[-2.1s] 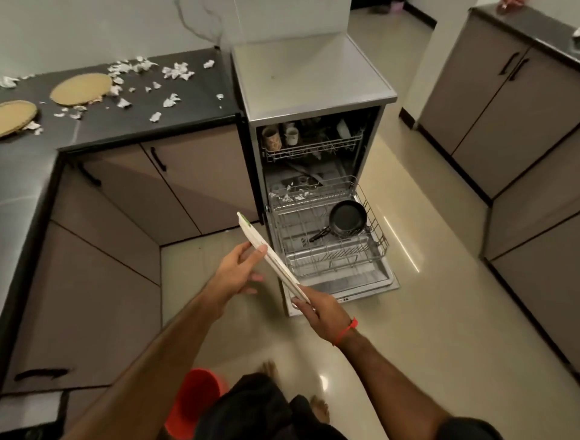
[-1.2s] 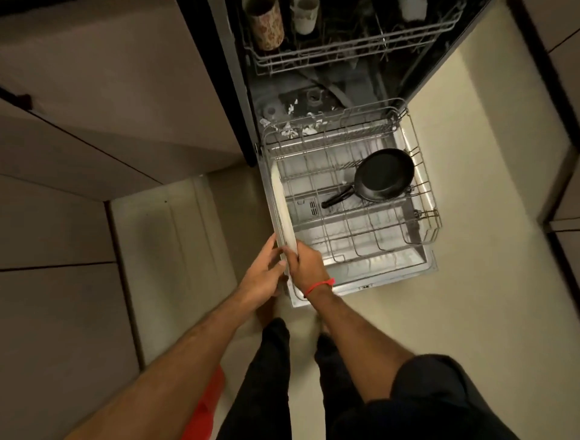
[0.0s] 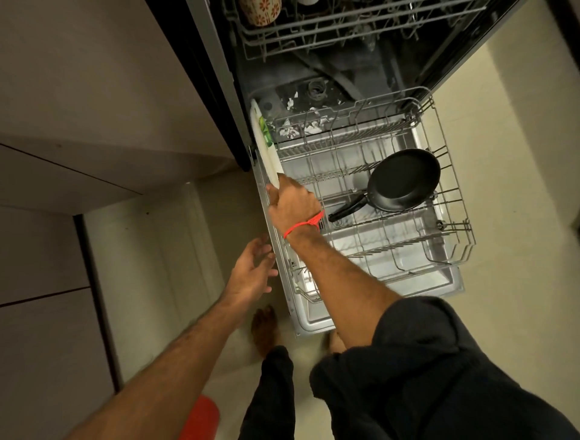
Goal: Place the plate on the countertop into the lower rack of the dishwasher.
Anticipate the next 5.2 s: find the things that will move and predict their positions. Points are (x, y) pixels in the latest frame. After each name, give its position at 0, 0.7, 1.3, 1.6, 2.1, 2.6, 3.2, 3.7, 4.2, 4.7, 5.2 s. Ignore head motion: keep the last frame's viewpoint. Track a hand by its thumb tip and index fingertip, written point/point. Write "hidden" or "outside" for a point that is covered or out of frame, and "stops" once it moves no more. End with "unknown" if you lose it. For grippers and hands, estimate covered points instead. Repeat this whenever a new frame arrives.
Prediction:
large white plate with green leaf print: (266, 148) (281, 165) stops
left hand: (271, 252)/(266, 236) (263, 254)/(259, 231) outside unknown
right hand: (269, 183)/(278, 181) (301, 208)/(304, 188) outside/(167, 425) unknown

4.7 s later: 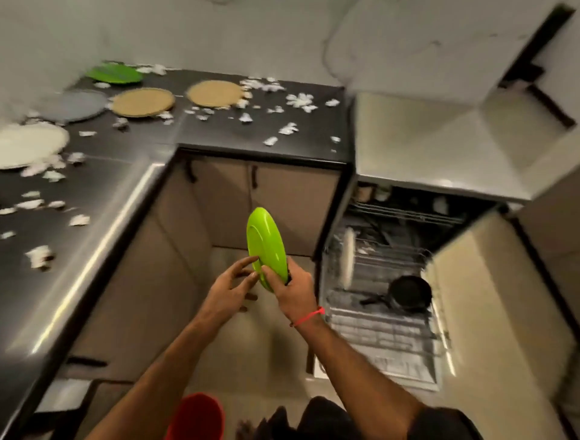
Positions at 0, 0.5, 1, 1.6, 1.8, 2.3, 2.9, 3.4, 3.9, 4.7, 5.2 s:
small round green plate: (266, 247) (405, 283) (402, 279) (368, 260) (353, 255) stops
left hand: (255, 273)/(259, 257) (394, 309)/(392, 282) (393, 302)/(391, 280) (358, 274)/(363, 269) (347, 279)/(355, 276) (344, 284)/(348, 283) (350, 286)/(354, 281) (346, 286)/(347, 278) (249, 274)/(246, 262) outside outside
right hand: (264, 267)/(267, 264) (410, 305)/(411, 290) (408, 299)/(405, 288) (366, 270)/(366, 265) (354, 268)/(351, 261) (350, 264)/(352, 257) (366, 282)/(368, 272) (362, 277)/(355, 270) (262, 262)/(252, 256) (20, 217)/(3, 211) (9, 202)/outside

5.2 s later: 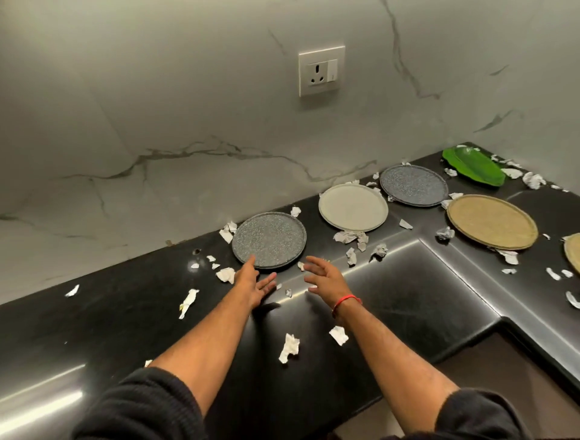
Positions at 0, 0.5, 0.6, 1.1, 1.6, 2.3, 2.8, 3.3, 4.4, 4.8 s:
grey speckled plate: (269, 239) (272, 246) (284, 264) outside hidden hidden outside outside hidden hidden
left hand: (257, 256)/(257, 269) (255, 243)/(257, 241) (260, 255)/(265, 257) outside unknown
right hand: (311, 281)/(306, 262) (311, 282)/(321, 242) (305, 303)/(312, 258) outside unknown

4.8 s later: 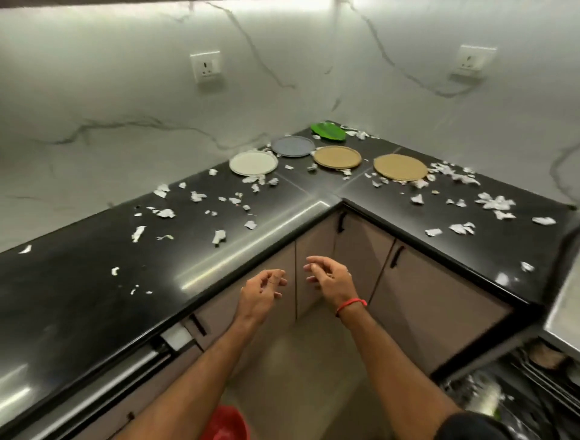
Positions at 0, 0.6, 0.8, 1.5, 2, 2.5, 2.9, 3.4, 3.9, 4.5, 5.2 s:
small off-white plate: (254, 163) (254, 163) (254, 163) (254, 163) (256, 153) (294, 146) (355, 170) (428, 237) (468, 337) outside (521, 434)
left hand: (279, 273)/(285, 276) (268, 204)/(269, 200) (272, 182)/(274, 179) (245, 168)/(239, 171) (248, 156)/(244, 160) (289, 132)/(288, 131) (355, 138)/(352, 154) (403, 242)/(403, 243) (445, 332)/(449, 335) outside (528, 423)/(521, 423)
right hand: (315, 269)/(308, 263) (303, 194)/(299, 187) (309, 177)/(305, 171) (285, 157)/(285, 154) (289, 156)/(290, 151) (306, 164)/(307, 144) (358, 184)/(361, 168) (416, 248)/(424, 248) (457, 353)/(464, 353) outside outside

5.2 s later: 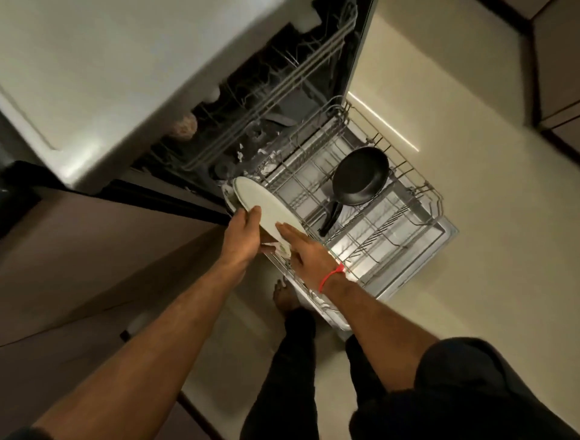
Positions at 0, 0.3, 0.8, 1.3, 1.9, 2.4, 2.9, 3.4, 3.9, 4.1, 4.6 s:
small off-white plate: (268, 211) (273, 195) (275, 195) (278, 199) stops
left hand: (256, 210)/(257, 210) (273, 191)/(264, 186) (261, 203)/(263, 186) (267, 251)/(271, 237) outside unknown
right hand: (295, 253)/(280, 222) (290, 227)/(281, 202) (282, 222)/(283, 196) (323, 240)/(307, 230) outside unknown

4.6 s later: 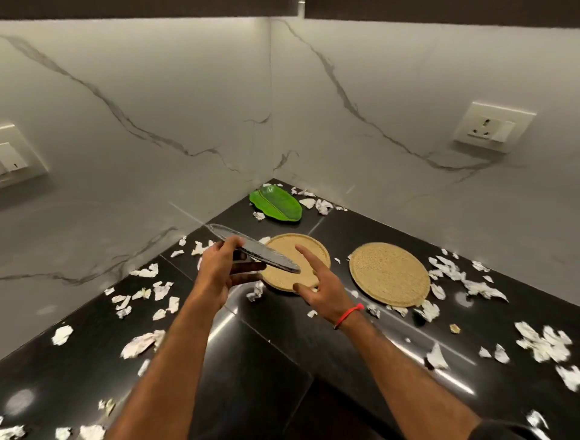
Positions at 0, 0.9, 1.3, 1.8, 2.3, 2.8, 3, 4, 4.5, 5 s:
grey speckled plate: (254, 248) outside hidden hidden hidden hidden outside hidden hidden hidden
left hand: (243, 243)/(246, 247) outside unknown
right hand: (294, 286)/(296, 247) outside unknown

